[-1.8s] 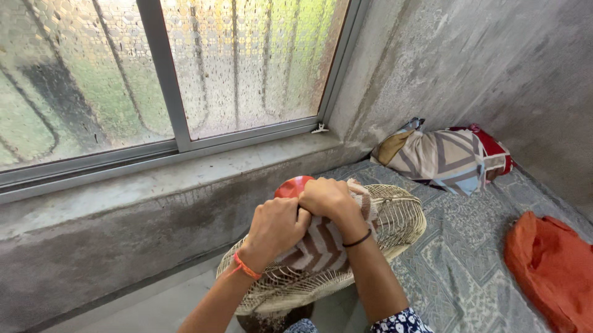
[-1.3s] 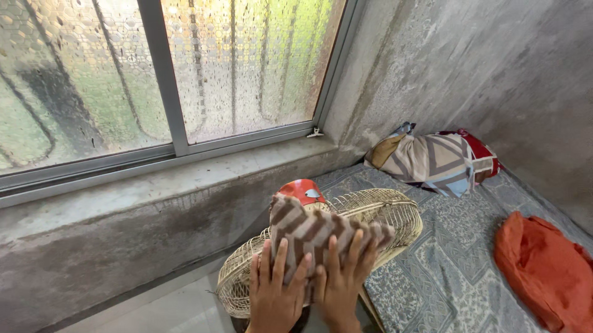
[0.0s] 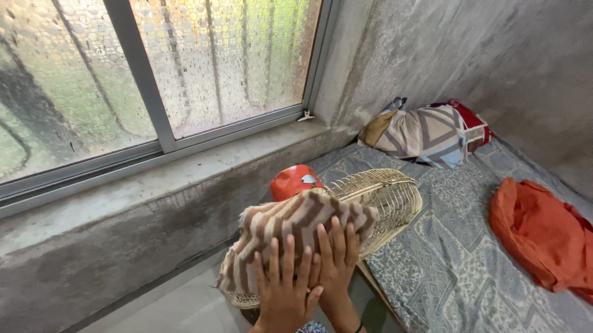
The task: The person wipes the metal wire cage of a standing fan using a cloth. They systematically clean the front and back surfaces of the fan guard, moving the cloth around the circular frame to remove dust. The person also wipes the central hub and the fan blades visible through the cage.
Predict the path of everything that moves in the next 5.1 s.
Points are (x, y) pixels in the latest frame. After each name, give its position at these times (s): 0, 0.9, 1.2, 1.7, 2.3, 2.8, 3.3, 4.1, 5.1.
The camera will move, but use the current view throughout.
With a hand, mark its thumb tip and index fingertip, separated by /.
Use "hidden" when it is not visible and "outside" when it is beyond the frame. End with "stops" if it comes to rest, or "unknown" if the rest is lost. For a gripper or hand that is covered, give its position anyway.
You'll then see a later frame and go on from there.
brown and white zigzag cloth: (292, 236) (299, 242) (294, 244) (292, 240) (329, 246) (333, 256) (318, 240) (308, 262) (282, 230)
left hand: (319, 284)/(306, 249) (301, 192)/(307, 181) (290, 186)/(283, 196) (314, 260)/(306, 238) (333, 200)/(325, 191) (334, 207)/(325, 199) (343, 255)/(343, 233) (319, 271)/(321, 253) (292, 218)/(286, 197)
right hand: (314, 253)/(324, 229) (319, 195)/(318, 195) (310, 194)/(315, 193) (316, 259)/(322, 235) (345, 200)/(341, 184) (350, 206)/(349, 191) (341, 251)/(354, 232) (323, 269)/(327, 247) (293, 216)/(296, 195)

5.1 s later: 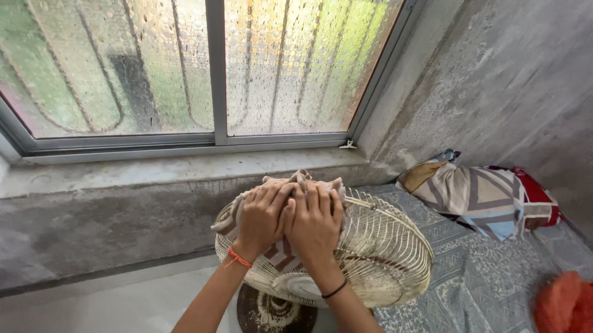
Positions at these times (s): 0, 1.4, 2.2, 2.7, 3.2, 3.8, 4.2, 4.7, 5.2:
brown and white zigzag cloth: (280, 211) (346, 235) (387, 237) (405, 230) (398, 229) (381, 222) (413, 244) (397, 219) (365, 200)
left hand: (291, 201)/(291, 183) (355, 259)/(367, 243) (426, 243)/(418, 213) (431, 205)/(423, 189) (416, 252)/(423, 229) (411, 215)/(412, 190) (421, 223)/(419, 211) (334, 213)/(353, 211) (362, 190)/(356, 192)
right hand: (291, 199)/(300, 182) (382, 241)/(406, 222) (445, 247)/(453, 230) (428, 214)/(413, 218) (419, 245)/(421, 234) (420, 212)/(418, 198) (427, 211)/(417, 209) (388, 209)/(377, 210) (387, 201)/(373, 200)

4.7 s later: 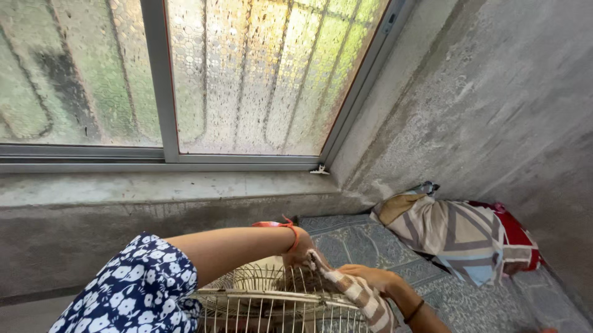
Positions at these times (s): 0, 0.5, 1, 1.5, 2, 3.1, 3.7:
brown and white zigzag cloth: (357, 291) (317, 267) (287, 252) (275, 248) (274, 254) (274, 277) (273, 281)
left hand: (284, 269)/(309, 269) (312, 257)/(306, 256) (282, 285)/(273, 237) (281, 257)/(254, 237) (278, 272)/(247, 246) (283, 250)/(264, 238) (258, 258)/(254, 256)
right hand: (346, 279)/(335, 276) (344, 272)/(330, 265) (317, 287)/(300, 262) (280, 266)/(274, 243) (294, 272)/(284, 250) (285, 250)/(295, 227) (267, 254)/(261, 242)

